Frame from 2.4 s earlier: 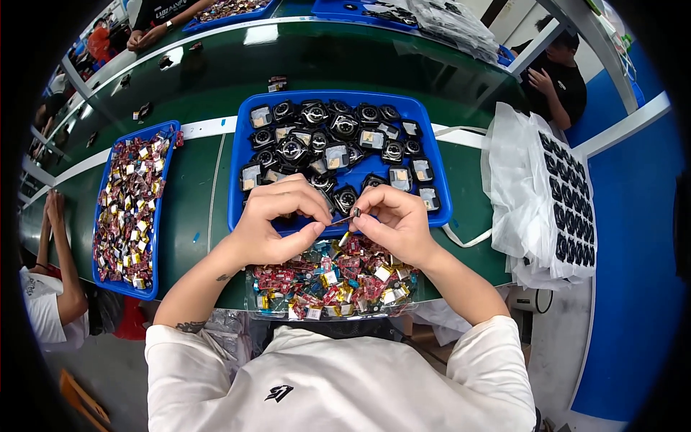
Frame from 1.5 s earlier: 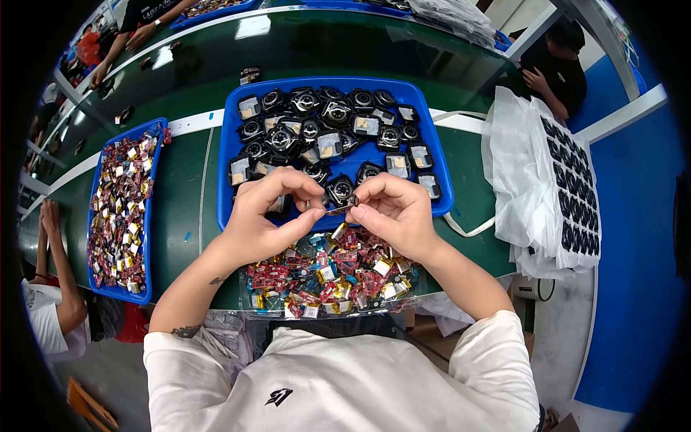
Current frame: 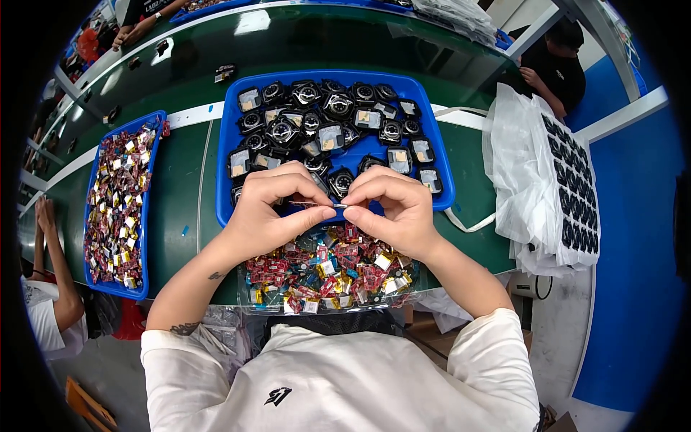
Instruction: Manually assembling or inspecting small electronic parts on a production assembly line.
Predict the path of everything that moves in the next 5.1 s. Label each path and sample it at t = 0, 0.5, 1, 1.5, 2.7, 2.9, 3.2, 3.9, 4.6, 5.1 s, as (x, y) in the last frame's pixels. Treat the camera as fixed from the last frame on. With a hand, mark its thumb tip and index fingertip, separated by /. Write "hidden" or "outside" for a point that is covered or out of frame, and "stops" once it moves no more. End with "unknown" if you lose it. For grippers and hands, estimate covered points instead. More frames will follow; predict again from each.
red circuit board with battery: (322, 204) (325, 210) (320, 207) hidden (296, 194) (294, 202) (299, 203) (308, 209) (332, 201) (343, 206)
black smartwatch case: hidden hidden hidden hidden (352, 184) (338, 198) (333, 204) (333, 205) (356, 188) (357, 197)
right hand: (347, 212)/(344, 201) (345, 224)/(344, 217) (346, 222)/(354, 217) (342, 237)/(325, 223) (350, 192)/(356, 185) (343, 203)/(352, 189) (335, 214)/(333, 184) (340, 207)/(336, 190) (359, 201)/(364, 183) (352, 210)/(363, 201)

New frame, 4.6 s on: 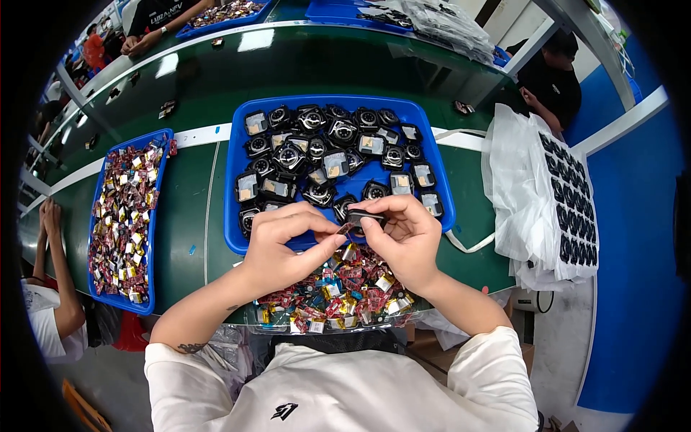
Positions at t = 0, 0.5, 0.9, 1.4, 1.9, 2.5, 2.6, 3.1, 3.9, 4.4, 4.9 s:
red circuit board with battery: (341, 230) (350, 235) (346, 233) (350, 220) (285, 68) (265, 89) (256, 90) (188, 103) stops
black smartwatch case: (364, 218) (363, 227) (362, 233) (358, 215) (293, 69) (269, 85) (260, 86) (192, 101) stops
red circuit board with battery: hidden hidden hidden hidden hidden hidden hidden (343, 262) (334, 237) (338, 230) (330, 239)
left hand: (338, 240)/(333, 232) (339, 242)/(336, 237) (338, 237)/(333, 221) (340, 230)/(331, 216) (283, 73)/(280, 76) (265, 83)/(261, 81) (275, 98)/(273, 92) (316, 208)/(321, 201) (328, 241)/(333, 194) (326, 237)/(341, 227) (327, 238)/(326, 228)
right hand: (363, 225)/(368, 208) (356, 234)/(368, 225) (353, 238)/(365, 224) (360, 218)/(360, 204) (359, 221)/(354, 208) (340, 245)/(338, 238) (333, 268)/(334, 259) (330, 265)/(328, 259) (346, 238)/(342, 227) (353, 230)/(353, 217) (346, 245)/(347, 232)

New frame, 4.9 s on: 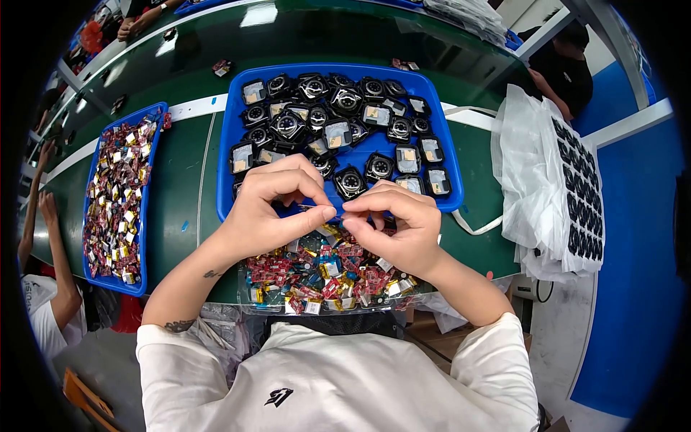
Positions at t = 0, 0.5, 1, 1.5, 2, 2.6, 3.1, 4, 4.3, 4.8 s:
red circuit board with battery: (330, 214) (314, 205) (313, 218) (285, 210) (287, 221) (280, 192) (308, 195) (326, 190) (336, 188) (340, 190)
black smartwatch case: hidden hidden hidden hidden hidden (379, 153) (334, 197) (348, 188) (357, 183) (357, 186)
left hand: (327, 213)/(326, 202) (332, 214)/(334, 205) (328, 234)/(331, 228) (320, 217)/(320, 212) (329, 226)/(328, 220) (312, 198)/(308, 196) (323, 199)/(322, 195) (326, 200)/(326, 183) (327, 201)/(324, 191) (329, 203)/(329, 197)
right hand: (348, 221)/(349, 207) (351, 223)/(356, 214) (350, 228)/(359, 223) (362, 192)/(336, 179) (341, 153)/(305, 138) (371, 152)/(364, 127) (332, 211)/(320, 174) (357, 187)/(340, 161) (355, 184)/(346, 162) (354, 189)/(343, 171)

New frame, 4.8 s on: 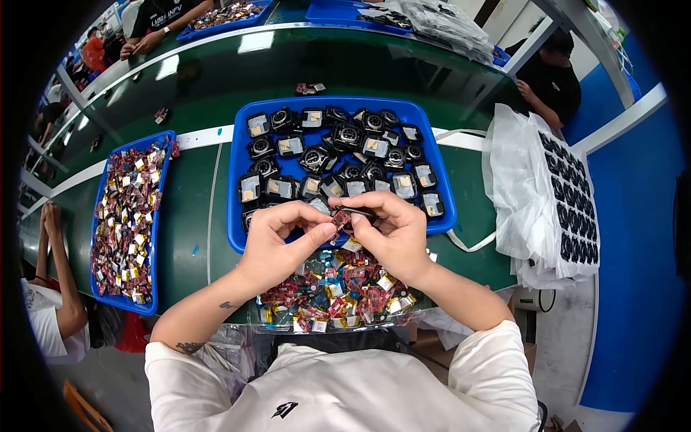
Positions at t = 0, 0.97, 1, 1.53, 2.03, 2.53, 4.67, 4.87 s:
red circuit board with battery: (341, 218) (336, 226) (332, 227) (365, 144) (422, 98) (380, 100) stops
black smartwatch case: (355, 214) (350, 224) (348, 225) (371, 146) (426, 97) (383, 100) stops
left hand: (331, 229)/(331, 223) (334, 219)/(331, 216) (331, 214)/(329, 214) (324, 207)/(326, 184) (322, 204)/(330, 190) (327, 205)/(325, 237) (333, 227)/(326, 242) (338, 242)/(332, 248)
right hand: (353, 216)/(343, 200) (350, 225)/(340, 210) (348, 226)/(337, 212) (393, 146)/(386, 140) (432, 103)/(431, 100) (361, 274)/(360, 254) (368, 259)/(362, 252) (361, 256)/(358, 248)

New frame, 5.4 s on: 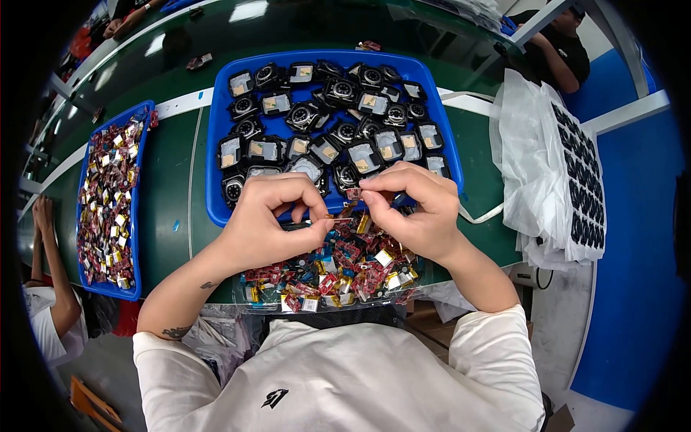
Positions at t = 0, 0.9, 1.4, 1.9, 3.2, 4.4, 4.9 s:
red circuit board with battery: (341, 219) (336, 206) (322, 204) (317, 211) (299, 205) (290, 195) (288, 192)
left hand: (331, 228)/(319, 223) (326, 220)/(320, 204) (315, 212)/(301, 206) (332, 220)/(311, 209) (325, 212)/(326, 210) (317, 206)/(318, 203) (317, 209)/(316, 207)
right hand: (367, 197)/(365, 185) (356, 211)/(353, 198) (361, 200)/(358, 189) (353, 205)/(355, 193) (350, 224)/(354, 211) (361, 217)/(364, 218) (361, 189)/(375, 157)

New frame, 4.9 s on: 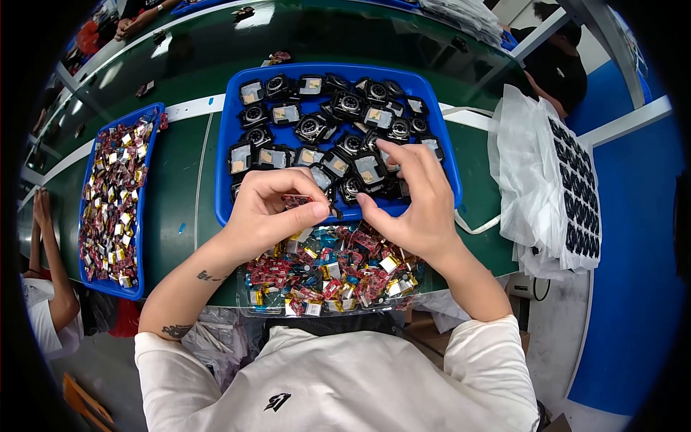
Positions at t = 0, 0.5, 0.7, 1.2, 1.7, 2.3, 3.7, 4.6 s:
red circuit board with battery: (297, 200) (311, 249) (311, 255) (310, 235) (301, 208) (308, 220) (344, 212) (343, 198)
black smartwatch case: hidden hidden hidden hidden (377, 173) (345, 212) (365, 208) (353, 193)
left hand: (324, 217)/(323, 215) (338, 265)/(338, 261) (338, 272)/(337, 269) (332, 253)/(333, 249) (328, 216)/(323, 212) (327, 221)/(323, 217) (336, 226)/(328, 216) (334, 210)/(329, 206)
right hand: (366, 199)/(380, 169) (363, 218)/(364, 176) (369, 195)/(372, 164) (369, 187)/(391, 163) (375, 180)/(385, 166) (344, 230)/(334, 202) (365, 208)/(357, 186) (357, 204)/(354, 177)

